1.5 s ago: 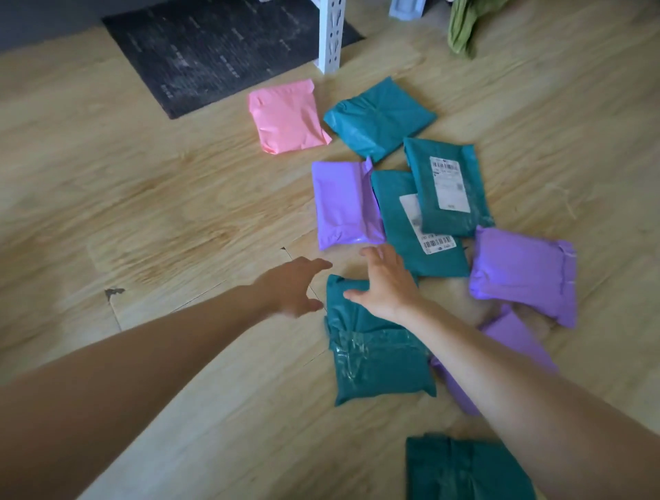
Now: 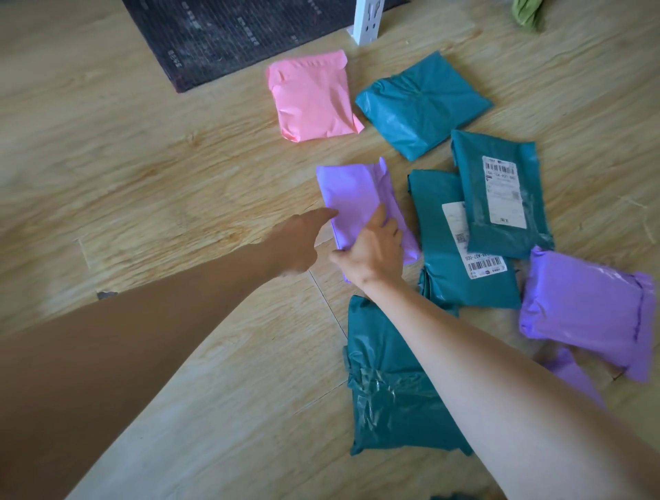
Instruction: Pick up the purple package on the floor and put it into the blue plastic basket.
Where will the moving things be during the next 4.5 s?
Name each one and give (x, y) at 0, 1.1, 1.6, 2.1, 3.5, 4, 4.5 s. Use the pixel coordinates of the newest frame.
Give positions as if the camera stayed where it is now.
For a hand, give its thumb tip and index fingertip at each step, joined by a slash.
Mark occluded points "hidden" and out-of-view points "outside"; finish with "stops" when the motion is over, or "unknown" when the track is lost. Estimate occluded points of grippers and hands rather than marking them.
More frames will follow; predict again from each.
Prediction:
left hand: (296, 239)/(336, 201) outside unknown
right hand: (336, 251)/(383, 205) outside unknown

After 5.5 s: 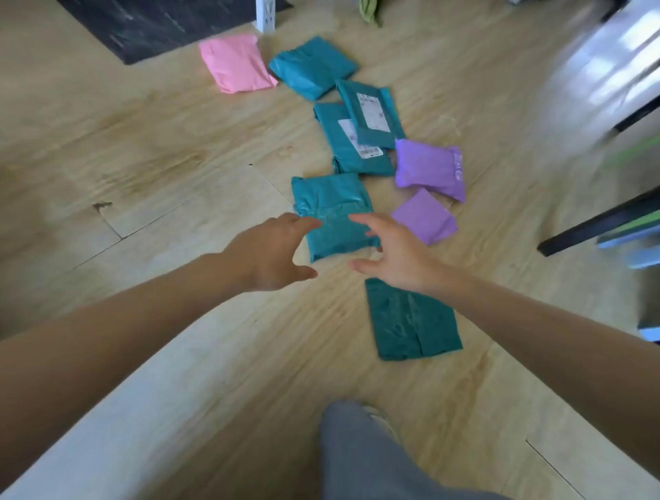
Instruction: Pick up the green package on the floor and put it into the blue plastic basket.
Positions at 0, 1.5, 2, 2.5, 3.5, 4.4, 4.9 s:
green package with folded seam: (412, 318) (389, 297) (309, 241) outside outside outside outside
left hand: (320, 268)/(321, 214) (365, 306)/(361, 277) (271, 257)/(265, 211) outside outside outside outside
right hand: (346, 266)/(350, 216) (404, 309)/(410, 277) (327, 259)/(333, 213) (42, 189)/(19, 84) outside outside outside

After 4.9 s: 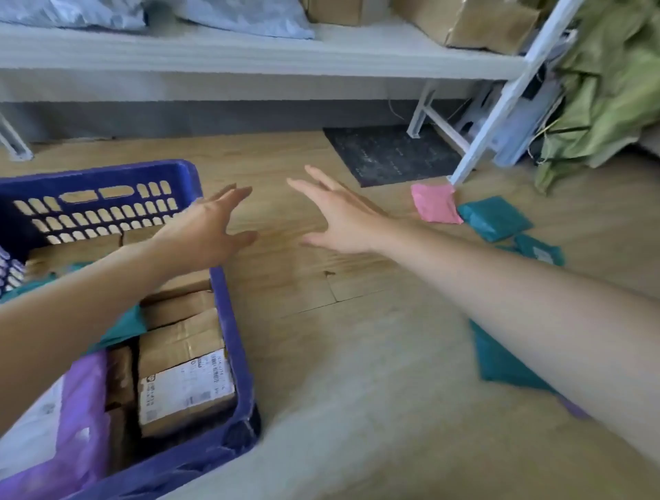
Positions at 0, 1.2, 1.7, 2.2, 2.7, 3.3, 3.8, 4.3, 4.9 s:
small purple package: (572, 407) (572, 407) (595, 388) (613, 388) (585, 320) (420, 256) (251, 244) (181, 230) (112, 321)
left hand: (262, 233)/(252, 181) (581, 385)/(570, 339) (617, 411)/(581, 358) (640, 412)/(597, 358) (590, 345)/(568, 290) (412, 272)/(401, 229) (231, 247)/(213, 201) (157, 226)/(140, 186) (98, 325)/(86, 275)
right hand: (299, 237)/(286, 172) (612, 406)/(589, 344) (618, 400)/(587, 352) (638, 413)/(607, 362) (604, 349)/(585, 297) (446, 281)/(434, 227) (302, 257)/(258, 204) (232, 247)/(178, 177) (130, 331)/(106, 270)

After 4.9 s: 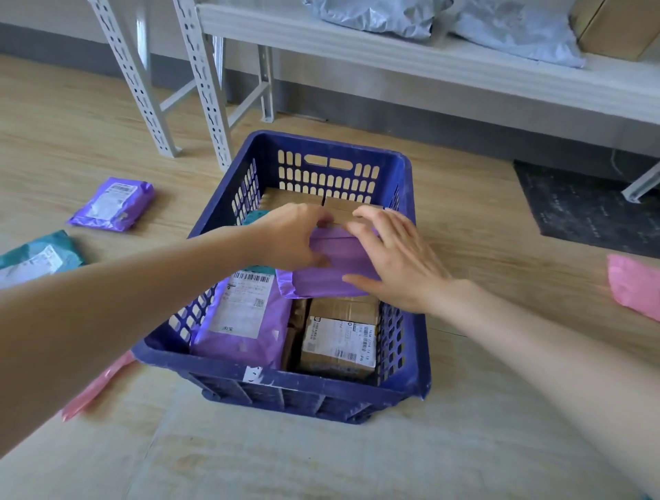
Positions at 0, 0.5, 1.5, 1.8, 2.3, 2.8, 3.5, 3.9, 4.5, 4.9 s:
small purple package: (332, 263) (331, 317) (334, 358) (332, 358) (330, 359) (327, 363) (323, 364) (319, 360) (319, 369) (326, 372)
left hand: (333, 262)/(332, 221) (318, 320)/(324, 289) (320, 372)/(340, 350) (300, 376)/(307, 330) (288, 381)/(304, 337) (276, 356)/(303, 340) (284, 334)/(305, 349) (301, 333)/(330, 345) (299, 354)/(330, 344) (294, 379)/(324, 383)
right hand: (347, 276)/(351, 223) (340, 324)/(326, 283) (355, 381)/(340, 341) (356, 372)/(339, 333) (356, 373)/(337, 333) (354, 382)/(335, 340) (353, 383)/(338, 338) (351, 385)/(329, 333) (360, 364)/(323, 345) (370, 384)/(324, 380)

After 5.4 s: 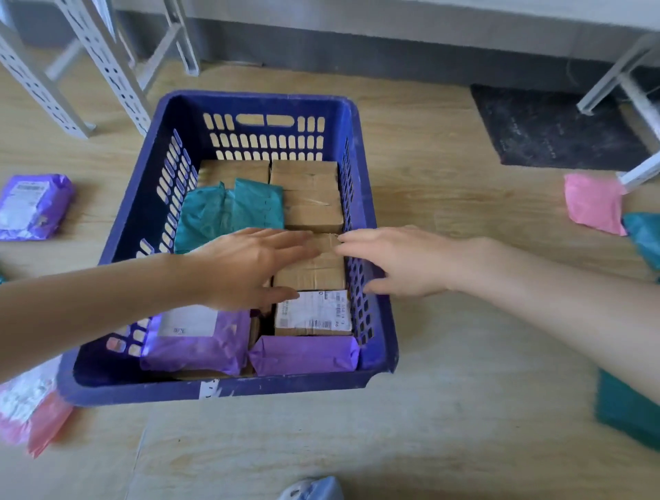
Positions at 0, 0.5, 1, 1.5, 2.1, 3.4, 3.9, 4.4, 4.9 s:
green package with clear tape: (629, 407) (629, 407) (629, 407) (628, 394) (618, 388) (457, 128) (286, 162) (253, 197) (242, 185)
left hand: (301, 293)/(328, 245) (646, 291)/outside outside (650, 394)/(605, 350) (620, 387)/(607, 357) (424, 124)/(417, 86) (246, 157)/(238, 133) (214, 185)/(210, 170) (207, 182)/(209, 158)
right hand: (364, 283)/(329, 246) outside/(657, 210) outside outside outside (515, 165)/(533, 94) (326, 184)/(332, 134) (280, 209)/(287, 170) (262, 196)/(272, 165)

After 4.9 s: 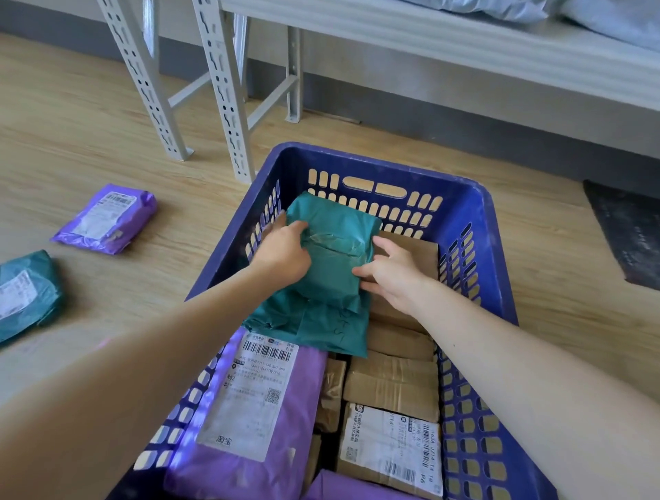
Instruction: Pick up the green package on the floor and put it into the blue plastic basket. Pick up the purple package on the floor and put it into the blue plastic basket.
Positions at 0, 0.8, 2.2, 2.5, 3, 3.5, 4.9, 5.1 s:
left hand: (297, 246)/(304, 218) (356, 241)/(346, 218) outside outside outside outside unknown
right hand: (353, 274)/(370, 238) (383, 264)/(396, 235) outside outside outside outside unknown

